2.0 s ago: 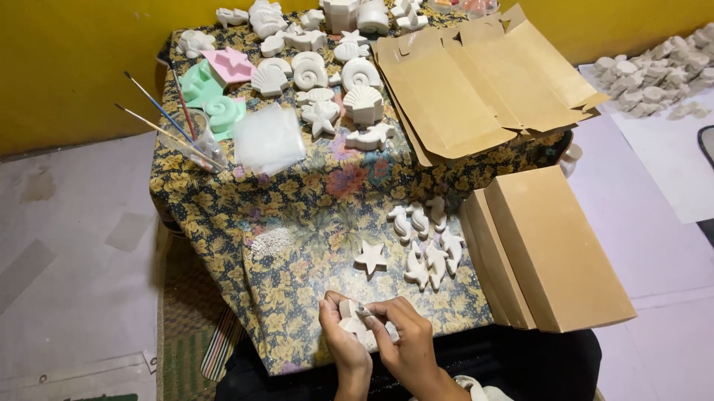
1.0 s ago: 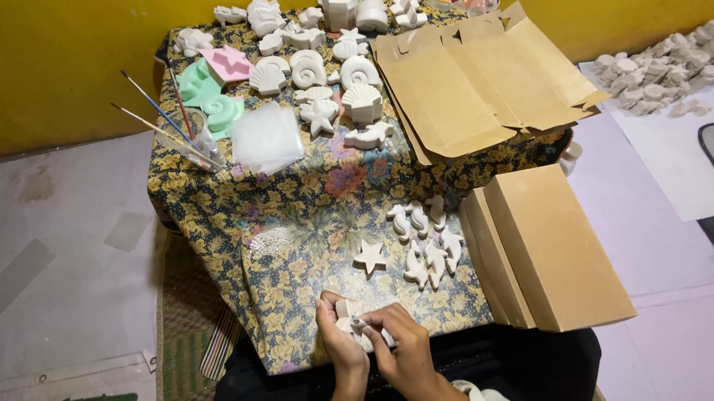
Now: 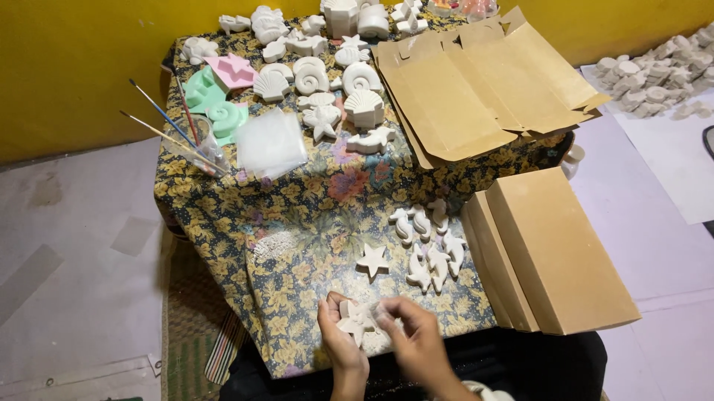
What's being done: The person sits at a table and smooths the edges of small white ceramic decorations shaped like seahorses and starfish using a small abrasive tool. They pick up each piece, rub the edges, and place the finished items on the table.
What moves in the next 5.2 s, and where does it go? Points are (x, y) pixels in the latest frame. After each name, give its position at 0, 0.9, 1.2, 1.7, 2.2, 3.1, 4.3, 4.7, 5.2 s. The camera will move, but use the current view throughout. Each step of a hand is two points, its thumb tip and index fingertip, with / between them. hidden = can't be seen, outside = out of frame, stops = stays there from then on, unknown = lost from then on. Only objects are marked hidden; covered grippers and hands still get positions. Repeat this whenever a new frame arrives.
small folded piece of sandpaper: (379, 310) (366, 319) (365, 319) (367, 313) (365, 317) (360, 325) (366, 325) (362, 329) (362, 321)
left hand: (320, 303)/(350, 306) (332, 307)/(351, 311) (329, 306)/(349, 312) (328, 303)/(349, 308) (326, 303)/(347, 310) (327, 305)/(348, 311) (325, 310)/(346, 315) (326, 311)/(346, 313) (333, 311)/(350, 315)
right hand: (380, 321)/(374, 316) (369, 329)/(367, 318) (368, 332)/(366, 321) (369, 326)/(365, 317) (369, 327)/(366, 315) (366, 335)/(362, 325) stops

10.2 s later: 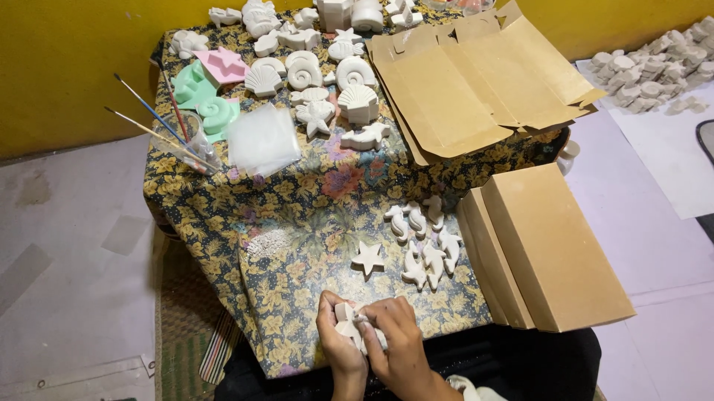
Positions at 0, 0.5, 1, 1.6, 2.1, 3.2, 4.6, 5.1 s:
small folded piece of sandpaper: (359, 317) (358, 325) (360, 330) (362, 325) (360, 330) (414, 286) (360, 316) (349, 331)
right hand: (362, 331)/(359, 319) (363, 336)/(360, 325) (366, 337)/(363, 327) (367, 333)/(363, 326) (364, 338)/(361, 329) (414, 300)/(406, 296) (364, 328)/(359, 318) (361, 341)/(357, 333)

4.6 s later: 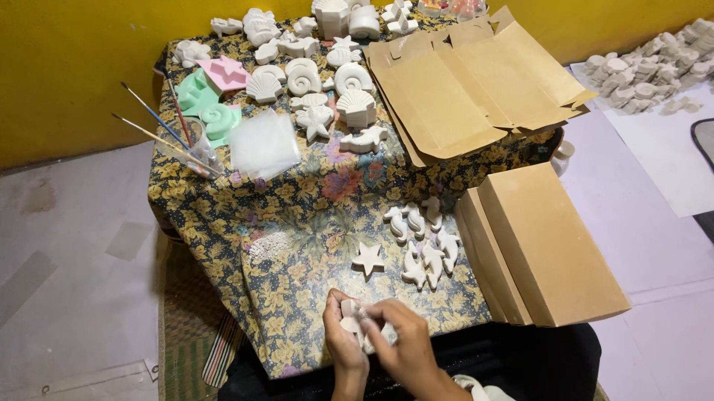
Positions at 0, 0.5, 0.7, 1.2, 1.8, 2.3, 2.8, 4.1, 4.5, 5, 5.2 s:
small folded piece of sandpaper: (361, 312) (351, 327) (361, 309) (363, 315) (358, 324) (363, 308) (349, 331) (353, 333) (360, 323) stops
right hand: (365, 324)/(360, 314) (362, 336)/(358, 329) (367, 330)/(363, 320) (368, 326)/(365, 316) (364, 337)/(359, 325) (369, 326)/(366, 314) (363, 339)/(358, 329) (363, 340)/(357, 326) (369, 329)/(366, 317) (363, 330)/(362, 316) (361, 328)/(360, 317)

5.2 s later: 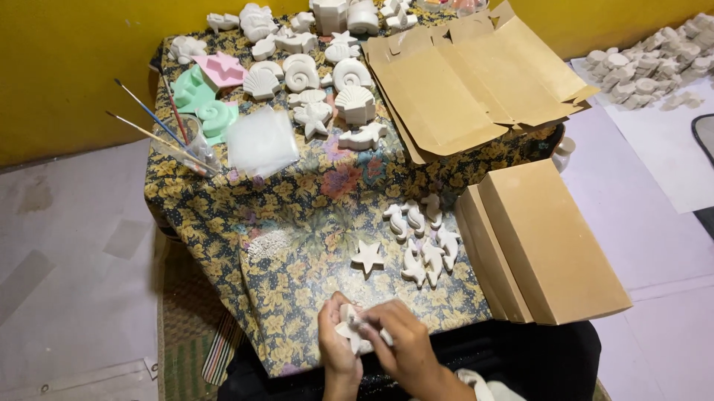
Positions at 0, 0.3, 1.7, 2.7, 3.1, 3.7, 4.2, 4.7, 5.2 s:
white ceramic starfish: (351, 329) (351, 325) (351, 322) (348, 319) (338, 320) (342, 323) (341, 316) (341, 319) (345, 323)
small folded piece of sandpaper: (356, 319) (356, 320) (355, 320) (356, 301) (341, 326) (363, 296) (348, 326) (346, 325) (348, 307)
left hand: (328, 305)/(351, 315) (327, 301)/(351, 311) (328, 301)/(352, 310) (321, 296)/(344, 305) (315, 301)/(335, 306) (316, 302)/(336, 307) (316, 300)/(341, 305) stops
right hand: (361, 328)/(359, 317) (363, 328)/(359, 319) (360, 330)/(357, 319) (360, 314)/(358, 305) (351, 329)/(349, 319) (367, 312)/(364, 301) (356, 334)/(354, 323) (356, 331)/(353, 321) (354, 322)/(351, 311)

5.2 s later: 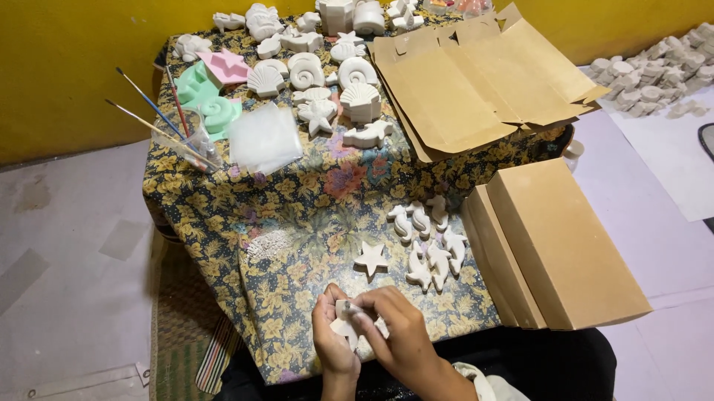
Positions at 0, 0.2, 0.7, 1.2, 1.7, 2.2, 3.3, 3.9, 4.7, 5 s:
small folded piece of sandpaper: (350, 306) (352, 325) (385, 287) (357, 311) (361, 309) (351, 325) (351, 320) (353, 322) (368, 313) (355, 319)
right hand: (357, 322)/(354, 310) (357, 330)/(354, 319) (385, 300)/(383, 291) (359, 332)/(357, 319) (367, 312)/(364, 304) (356, 335)/(353, 321) (356, 333)/(353, 322) (356, 334)/(354, 326) (368, 327)/(366, 317) (357, 336)/(355, 322)

